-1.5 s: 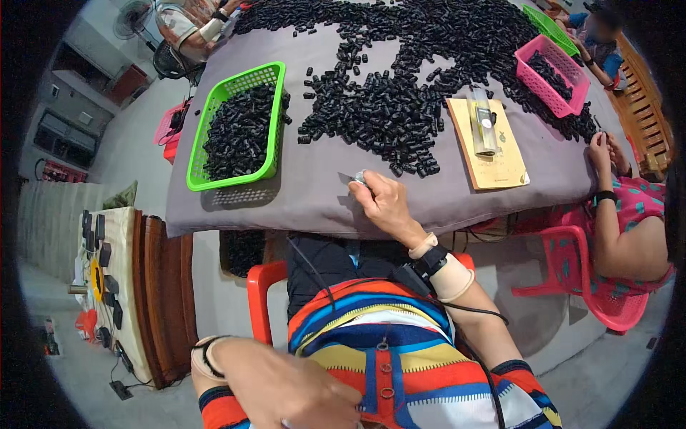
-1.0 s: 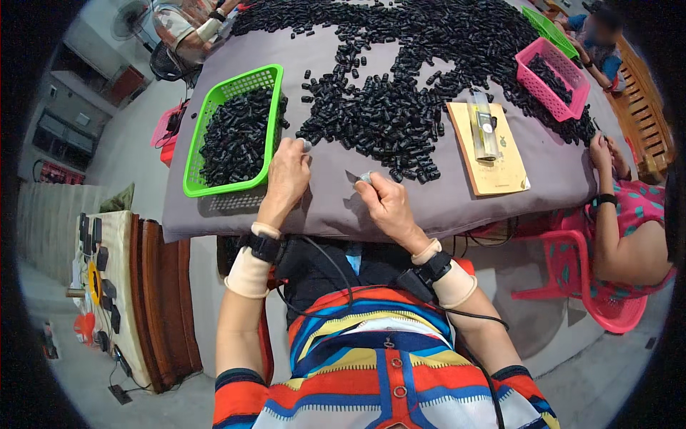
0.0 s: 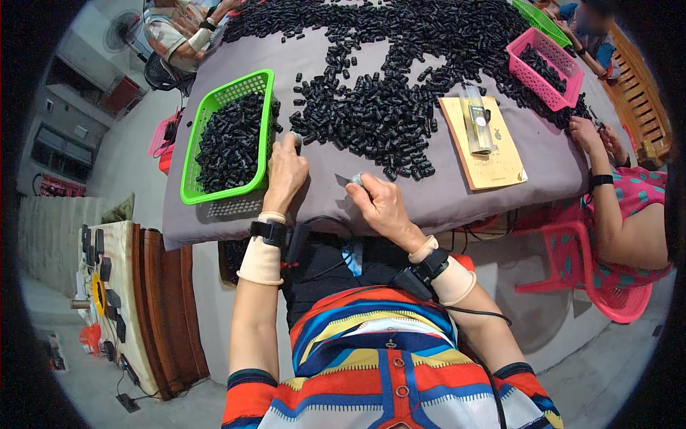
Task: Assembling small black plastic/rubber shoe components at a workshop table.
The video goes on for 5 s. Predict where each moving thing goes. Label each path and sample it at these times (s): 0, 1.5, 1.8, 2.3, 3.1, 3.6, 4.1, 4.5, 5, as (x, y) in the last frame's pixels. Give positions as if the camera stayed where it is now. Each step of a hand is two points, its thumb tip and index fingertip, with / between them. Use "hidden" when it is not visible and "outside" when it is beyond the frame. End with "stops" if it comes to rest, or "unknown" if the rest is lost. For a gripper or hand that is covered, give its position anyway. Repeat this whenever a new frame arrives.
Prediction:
small trimming knife with taped handle: hidden (349, 179) (346, 184) (344, 185) (356, 174) (361, 173) (363, 174) (362, 174) (352, 178)
left hand: (296, 153)/(295, 144) (332, 179)/(338, 168) (332, 180)/(338, 169) (332, 181)/(337, 169) (335, 183)/(339, 170) (341, 185)/(347, 173) (338, 185)/(339, 170) (345, 187)/(348, 174) (335, 182)/(340, 173)

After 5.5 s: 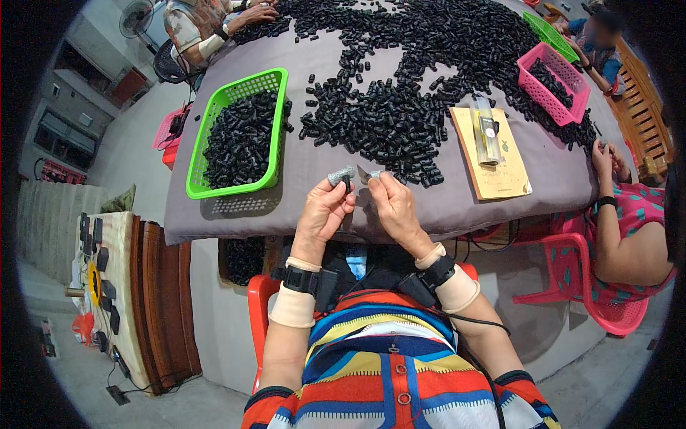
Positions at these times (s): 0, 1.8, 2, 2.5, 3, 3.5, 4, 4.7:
small trimming knife with taped handle: (368, 176) (351, 189) (353, 185) (364, 178) (373, 174) (371, 175) (371, 175) (354, 189)
small black plastic piece: (346, 183) (349, 183) (349, 183) (255, 133) hidden hidden hidden hidden
small black plastic piece: hidden hidden hidden hidden hidden (348, 156) (360, 181) (347, 181)
left hand: (342, 183)/(348, 173) (345, 185)/(348, 176) (346, 187)/(351, 177) (259, 135)/(256, 124) (347, 150)/(342, 130) (345, 161)/(344, 143) (359, 185)/(364, 179) (342, 181)/(348, 171)
right hand: (371, 184)/(377, 190) (354, 195)/(364, 197) (355, 193)/(365, 195) (367, 185)/(376, 193) (375, 178)/(377, 190) (373, 179)/(382, 191) (374, 179)/(378, 191) (358, 196)/(369, 198)

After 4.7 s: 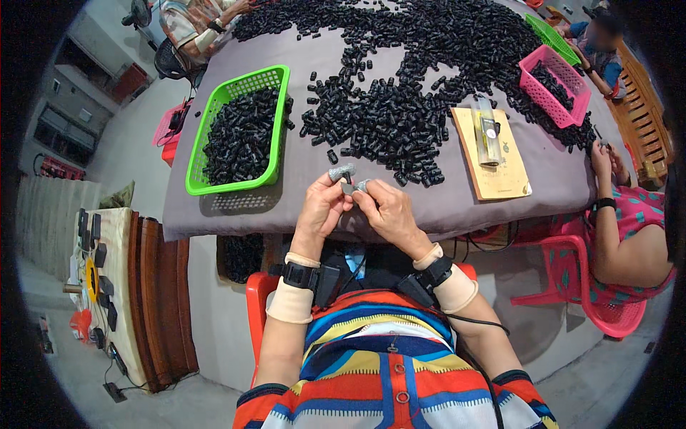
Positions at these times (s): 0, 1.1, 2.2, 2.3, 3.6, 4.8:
small trimming knife with taped handle: (354, 188) (355, 181) (384, 173) (384, 172) (357, 189) (366, 176)
small black plastic piece: (347, 179) (354, 180) (368, 189) (368, 188) (350, 178) hidden
left hand: (342, 180)/(348, 170) (345, 182)/(351, 174) (362, 186)/(368, 178) (362, 186)/(369, 179) (345, 182)/(349, 169) (324, 156)/(332, 146)
right hand: (358, 194)/(369, 196) (356, 188)/(366, 192) (372, 178)/(384, 183) (371, 178)/(384, 184) (362, 195)/(371, 197) (369, 185)/(379, 192)

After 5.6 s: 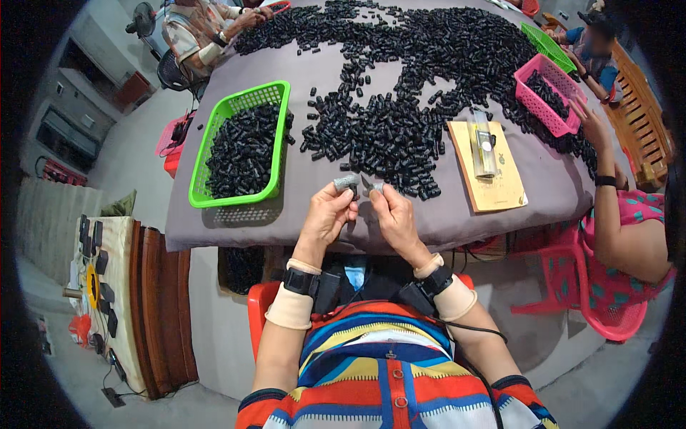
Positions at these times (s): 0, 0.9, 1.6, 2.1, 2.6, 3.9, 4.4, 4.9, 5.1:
small trimming knife with taped handle: (372, 184) (354, 202) (370, 190) (365, 192) (353, 204) (360, 196) (368, 189) stops
small black plastic piece: (353, 191) (349, 193) (357, 201) (352, 200) (348, 195) (351, 201) (268, 135) hidden hidden
left hand: (351, 190)/(354, 180) (344, 196)/(351, 186) (352, 201)/(359, 192) (346, 197)/(352, 189) (344, 197)/(352, 188) (348, 197)/(353, 192) (268, 142)/(266, 127) (359, 173)/(351, 164) (354, 176)/(353, 171)
right hand: (374, 194)/(379, 202) (360, 208)/(368, 210) (365, 198)/(376, 199) (366, 201)/(377, 205) (358, 212)/(367, 211) (362, 203)/(371, 207) (370, 197)/(378, 205) stops

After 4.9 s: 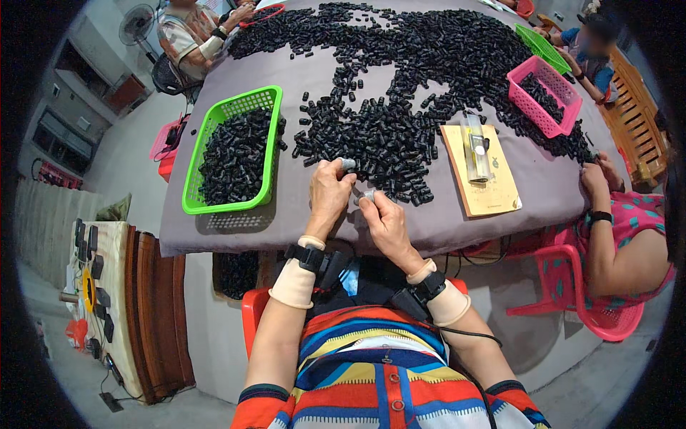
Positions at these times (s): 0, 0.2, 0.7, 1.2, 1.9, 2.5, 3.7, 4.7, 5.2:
small trimming knife with taped handle: (363, 194) (364, 192) (358, 195) (348, 205) (345, 204) (343, 203) hidden (358, 196) (364, 192)
small black plastic piece: (349, 172) (346, 182) (337, 196) (341, 196) (341, 195) (342, 195) (344, 195) hidden hidden
left hand: (351, 177)/(343, 168) (346, 180)/(345, 175) (331, 190)/(335, 188) (333, 194)/(341, 189) (338, 199)/(344, 190) (339, 196)/(345, 191) (338, 197)/(344, 193) (334, 175)/(336, 164) (342, 182)/(345, 174)
right hand: (363, 202)/(371, 208) (364, 198)/(371, 208) (361, 203)/(368, 210) (352, 213)/(360, 214) (350, 210)/(358, 213) (346, 209)/(355, 212) unknown

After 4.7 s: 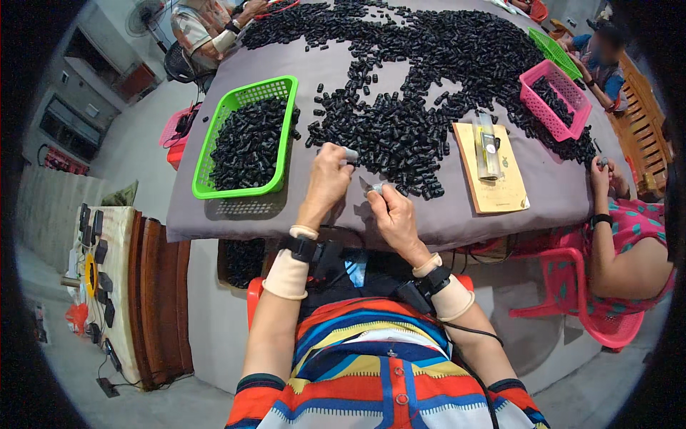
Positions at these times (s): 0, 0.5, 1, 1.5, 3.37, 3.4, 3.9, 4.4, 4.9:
small trimming knife with taped handle: (371, 187) (377, 184) (360, 193) (364, 189) (358, 195) stops
small black plastic piece: (352, 164) (356, 175) (353, 184) stops
left hand: (347, 166)/(350, 155) (355, 173)/(358, 165) (347, 185)/(352, 176) (348, 187)/(354, 175) (348, 191)/(354, 180) stops
right hand: (371, 194)/(379, 202) (377, 191)/(384, 199) (363, 201)/(371, 203) (367, 197)/(375, 203) (362, 202)/(370, 204) stops

